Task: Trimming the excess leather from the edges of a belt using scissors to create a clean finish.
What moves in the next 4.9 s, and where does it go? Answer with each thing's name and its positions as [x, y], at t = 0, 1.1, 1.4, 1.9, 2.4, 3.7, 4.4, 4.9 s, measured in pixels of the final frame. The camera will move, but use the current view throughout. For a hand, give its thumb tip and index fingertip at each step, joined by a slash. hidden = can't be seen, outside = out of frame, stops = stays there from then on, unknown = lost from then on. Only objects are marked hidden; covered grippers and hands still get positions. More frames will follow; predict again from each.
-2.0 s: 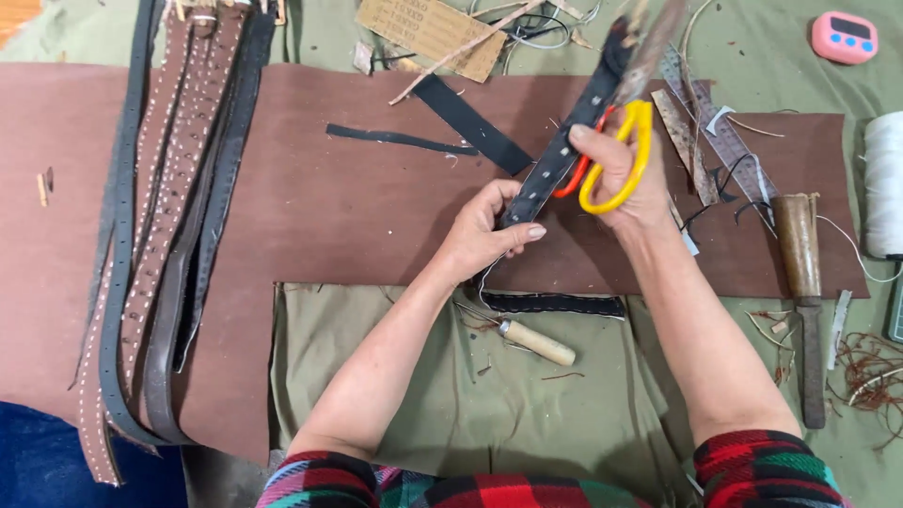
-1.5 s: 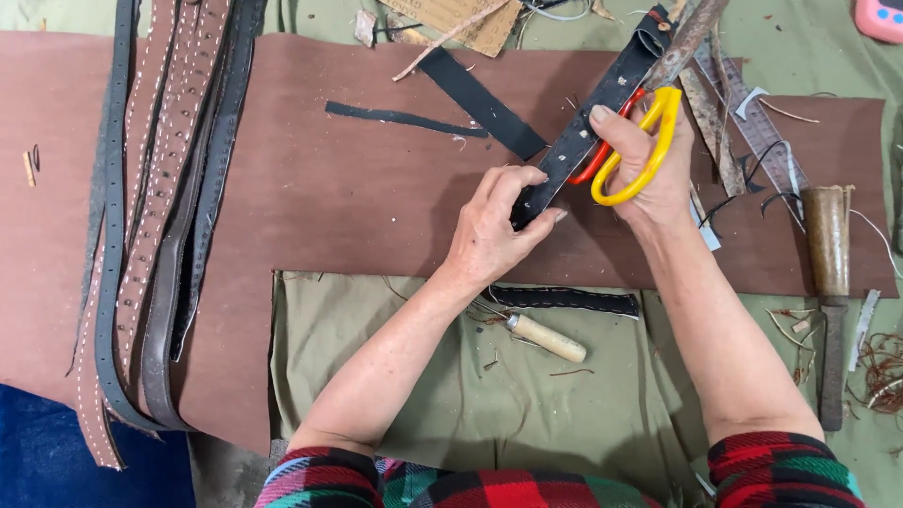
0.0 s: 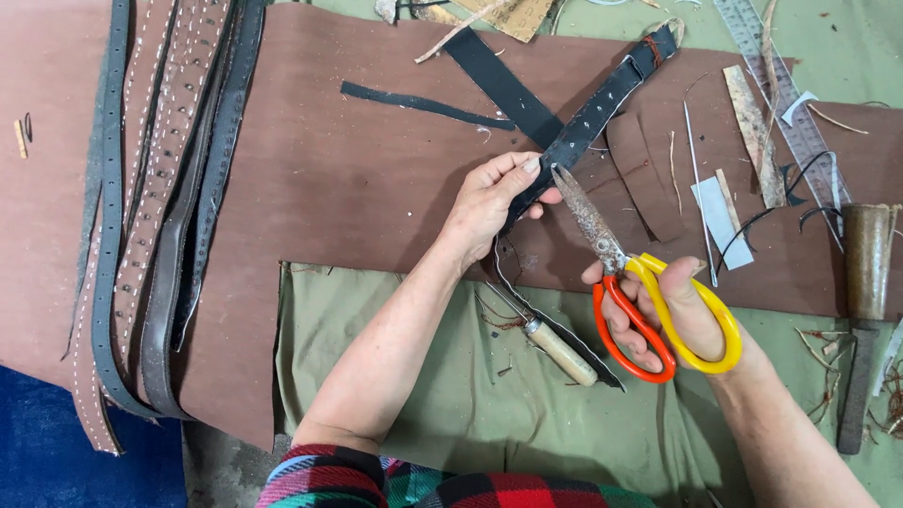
black leather belt: [533, 186] [536, 183] [537, 185] [539, 182] [550, 178] [537, 189] [541, 174] [526, 185]
scissors with red and yellow handles: [615, 261] [624, 260] [623, 260] [625, 261] [623, 266] [654, 241] [627, 248] [611, 261]
left hand: [534, 163]/[546, 159] [539, 166]/[555, 161] [540, 164]/[555, 160] [540, 167]/[556, 165] [543, 173]/[555, 167] [567, 202]/[542, 124] [540, 181]/[529, 155] [525, 164]/[519, 147]
right hand: [699, 247]/[604, 322] [699, 256]/[593, 279] [697, 259]/[591, 281] [700, 260]/[594, 284] [676, 265]/[591, 291] [652, 268]/[619, 253] [612, 262]/[610, 298] [623, 259]/[604, 297]

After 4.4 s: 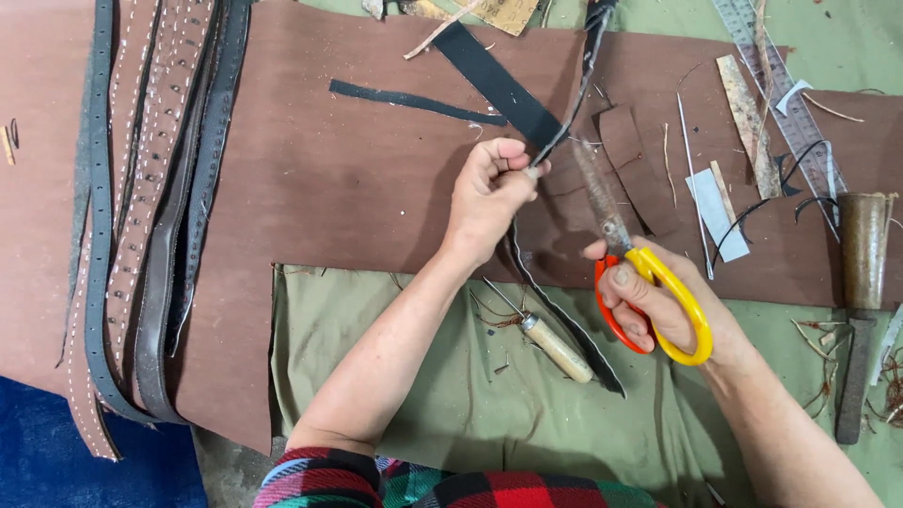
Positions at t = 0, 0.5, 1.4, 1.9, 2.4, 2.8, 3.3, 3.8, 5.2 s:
black leather belt: [533, 169] [519, 181] [523, 182] [529, 178] [531, 182] [532, 183] [520, 186] stops
scissors with red and yellow handles: [619, 243] [604, 256] [600, 257] [600, 259] [602, 264] [601, 267] [603, 259] [604, 261] [610, 260]
left hand: [532, 176]/[521, 150] [516, 159]/[511, 142] [521, 160]/[513, 142] [521, 161]/[512, 142] [524, 168]/[524, 146] [527, 171]/[530, 150] [523, 164]/[523, 144] [524, 168]/[518, 137] [526, 176]/[528, 143]
right hand: [604, 257]/[603, 293] [616, 254]/[597, 293] [630, 241]/[597, 313] [605, 262]/[594, 309] [602, 273]/[592, 310] [599, 258]/[599, 317] [615, 251]/[589, 296] [604, 256]/[599, 312] [615, 251]/[606, 305]

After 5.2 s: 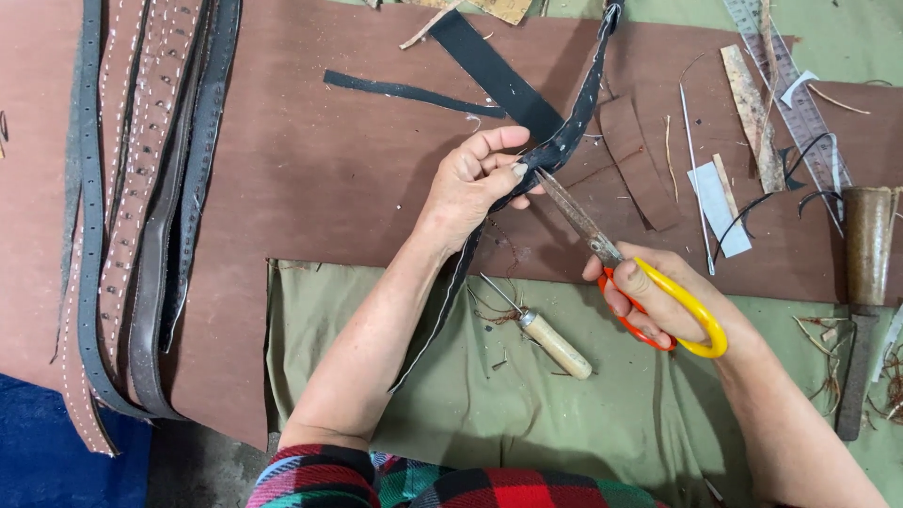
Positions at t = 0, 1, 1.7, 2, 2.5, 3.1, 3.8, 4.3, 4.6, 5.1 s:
black leather belt: [522, 181] [534, 183] [541, 210] [509, 175] [526, 170] [535, 173] [529, 183] stops
left hand: [525, 169]/[526, 135] [524, 179]/[535, 146] [548, 194]/[555, 151] [510, 152]/[505, 117] [521, 158]/[516, 121] [526, 168]/[529, 127] [528, 170]/[535, 142] [521, 176]/[538, 148] [527, 170]/[537, 142] [527, 173]/[543, 155]
right hand: [615, 246]/[605, 301] [593, 280]/[600, 284] [595, 285]/[599, 285] [643, 265]/[582, 287] [632, 265]/[588, 291] [606, 280]/[597, 285] [598, 291]/[606, 283] [588, 297]/[609, 289] [635, 254]/[594, 290] [593, 291]/[599, 279]

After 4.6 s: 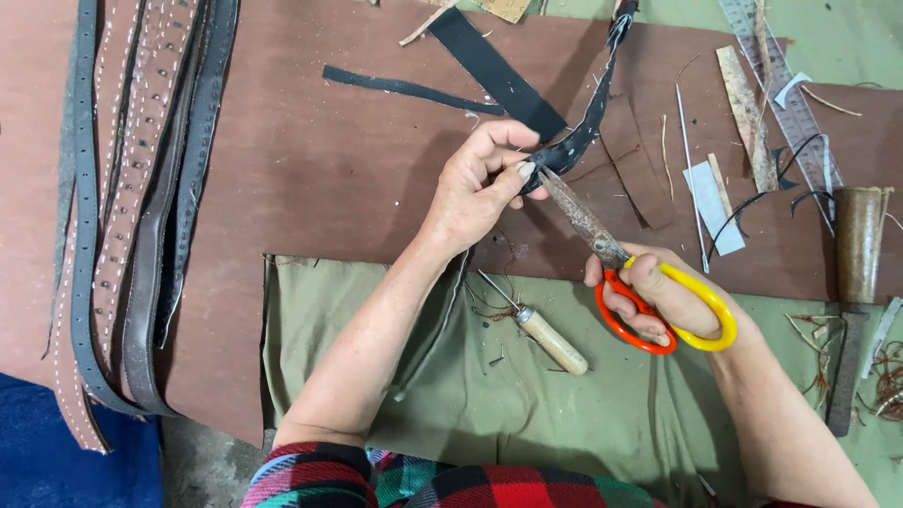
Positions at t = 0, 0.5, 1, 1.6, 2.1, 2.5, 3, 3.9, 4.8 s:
scissors with red and yellow handles: [611, 253] [604, 255] [605, 254] [607, 252] [607, 248] [604, 251] [597, 253] [582, 257] [586, 259]
left hand: [525, 167]/[535, 138] [526, 169]/[541, 151] [527, 168]/[544, 152] [527, 166]/[544, 146] [527, 160]/[537, 135] [526, 152]/[528, 116] [524, 155]/[531, 133] stops
right hand: [632, 250]/[591, 286] [590, 287]/[595, 275] [587, 277]/[599, 264] [593, 278]/[596, 268] [592, 268]/[589, 281] [622, 252]/[583, 284] [634, 251]/[568, 279] [614, 260]/[552, 284] [626, 256]/[554, 282]

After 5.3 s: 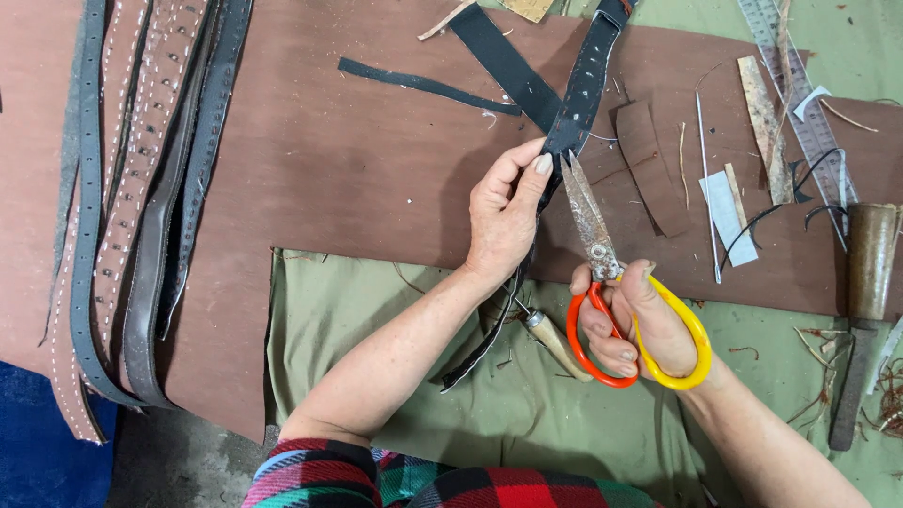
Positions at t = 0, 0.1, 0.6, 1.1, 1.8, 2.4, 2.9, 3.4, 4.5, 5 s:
black leather belt: [550, 183] [550, 183] [556, 170] [554, 197] [554, 199] [554, 200] [556, 198] [553, 194] [530, 199] [529, 207]
scissors with red and yellow handles: [604, 262] [605, 262] [613, 261] [600, 259] [599, 260] [603, 262] [607, 261] [623, 270] [626, 281] [623, 285]
left hand: [543, 156]/[548, 133] [543, 155]/[548, 132] [547, 160]/[554, 139] [546, 167]/[551, 143] [542, 171]/[548, 149] [544, 173]/[553, 150] [549, 169]/[559, 150] [553, 164]/[569, 151] [538, 180]/[558, 187] [534, 192]/[548, 203]
right hand: [643, 263]/[572, 284] [643, 264]/[573, 286] [642, 259]/[581, 289] [606, 266]/[572, 286] [594, 270]/[573, 293] [584, 279]/[577, 295] [606, 272]/[583, 294] [619, 284]/[598, 304] [651, 294]/[605, 318] [647, 298]/[604, 323]

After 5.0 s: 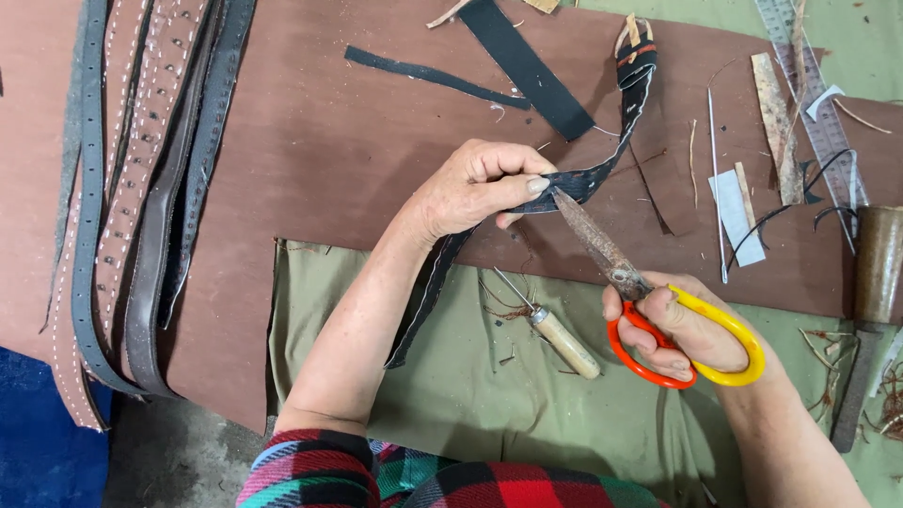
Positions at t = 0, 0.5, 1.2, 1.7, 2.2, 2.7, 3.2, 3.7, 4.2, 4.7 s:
black leather belt: [536, 200] [549, 186] [550, 194] [550, 195] [542, 202] [531, 211] [528, 219] [524, 233] [529, 217] [555, 182]
scissors with red and yellow handles: [629, 281] [630, 270] [637, 270] [639, 280] [636, 286] [628, 292] [623, 298] [618, 309] [619, 297] [626, 270]
left hand: [542, 186]/[556, 197] [557, 164]/[580, 161] [559, 170]/[584, 155] [553, 176]/[580, 173] [549, 185]/[566, 191] [537, 197]/[554, 205] [535, 204]/[546, 218] [526, 222]/[536, 231] [533, 202]/[543, 218] [559, 145]/[569, 128]
right hand: [654, 295]/[609, 320] [650, 285]/[602, 298] [678, 286]/[612, 309] [663, 292]/[618, 321] [654, 307]/[617, 326] [654, 315]/[611, 330] [659, 311]/[608, 338] [626, 339]/[605, 351] [635, 322]/[602, 333] [617, 324]/[595, 281]

